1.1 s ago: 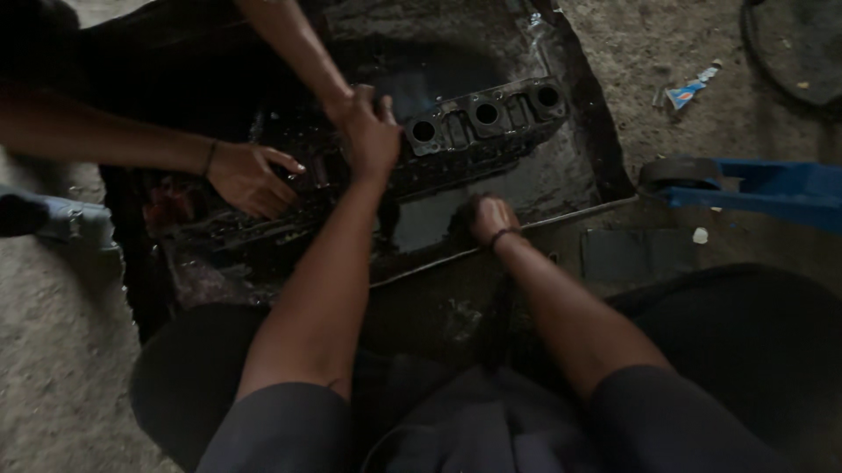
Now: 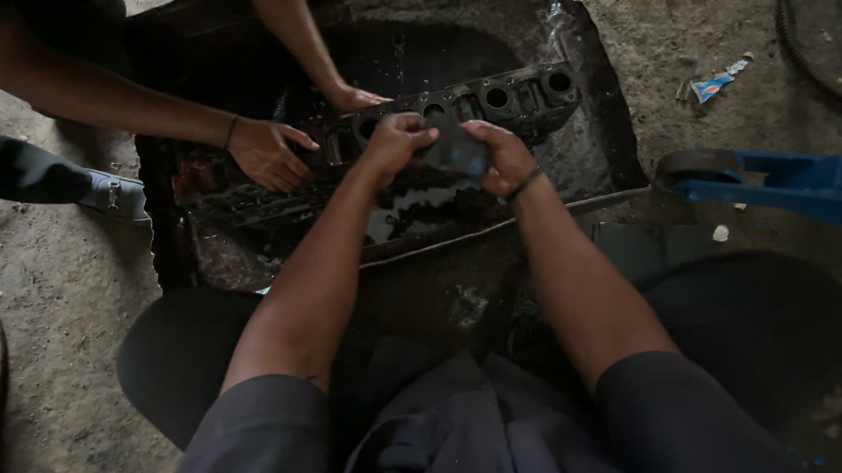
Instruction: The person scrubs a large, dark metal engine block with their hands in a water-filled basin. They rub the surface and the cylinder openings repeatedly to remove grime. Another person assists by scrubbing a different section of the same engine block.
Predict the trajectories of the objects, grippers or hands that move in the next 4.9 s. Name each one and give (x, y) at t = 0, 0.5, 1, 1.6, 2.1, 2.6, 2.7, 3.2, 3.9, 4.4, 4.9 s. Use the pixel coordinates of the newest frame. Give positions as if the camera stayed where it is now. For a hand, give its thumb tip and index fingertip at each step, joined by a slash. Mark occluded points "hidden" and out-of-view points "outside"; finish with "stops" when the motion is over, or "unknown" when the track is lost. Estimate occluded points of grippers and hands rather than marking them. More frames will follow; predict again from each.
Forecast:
dark sandpaper piece: (454, 147) (460, 120) hidden hidden hidden hidden hidden hidden hidden hidden hidden
left hand: (439, 130)/(437, 133) (419, 120)/(410, 112) (404, 148)/(381, 102) (392, 153)/(365, 110) (393, 167)/(379, 118) (403, 178)/(378, 123) (400, 178)/(379, 121) (401, 176)/(378, 122) (401, 170)/(377, 118) (404, 167)/(376, 118) (397, 166)/(375, 117)
right hand: (471, 121)/(454, 122) (464, 123)/(457, 102) (419, 131)/(411, 107) (429, 122)/(427, 96) (410, 140)/(401, 111) (411, 150)/(411, 112) (425, 136)/(415, 108) (433, 123)/(431, 102) (414, 134)/(409, 111) (400, 141)/(387, 104) (396, 135)/(391, 104)

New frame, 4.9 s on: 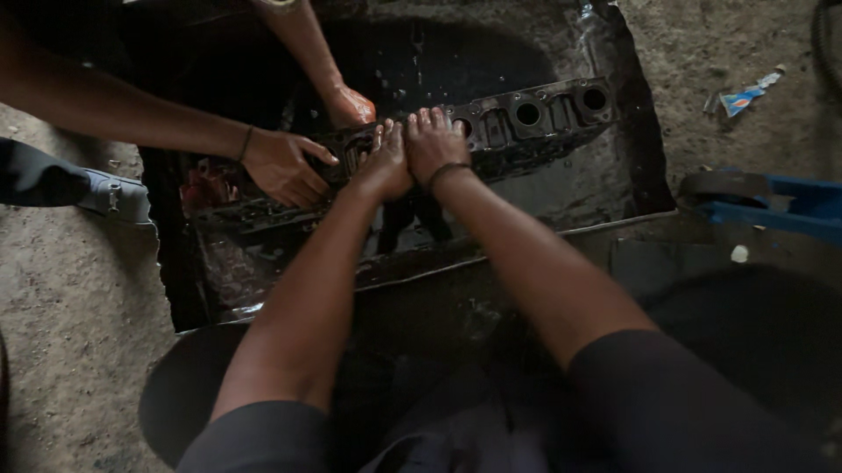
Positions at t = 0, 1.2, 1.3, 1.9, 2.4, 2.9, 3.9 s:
right hand: (415, 139)/(410, 108) (471, 119)/(477, 97) (483, 119)/(488, 99) (452, 127)/(462, 117) (470, 125)/(474, 120) (481, 120)/(484, 104) (528, 104)/(529, 80)

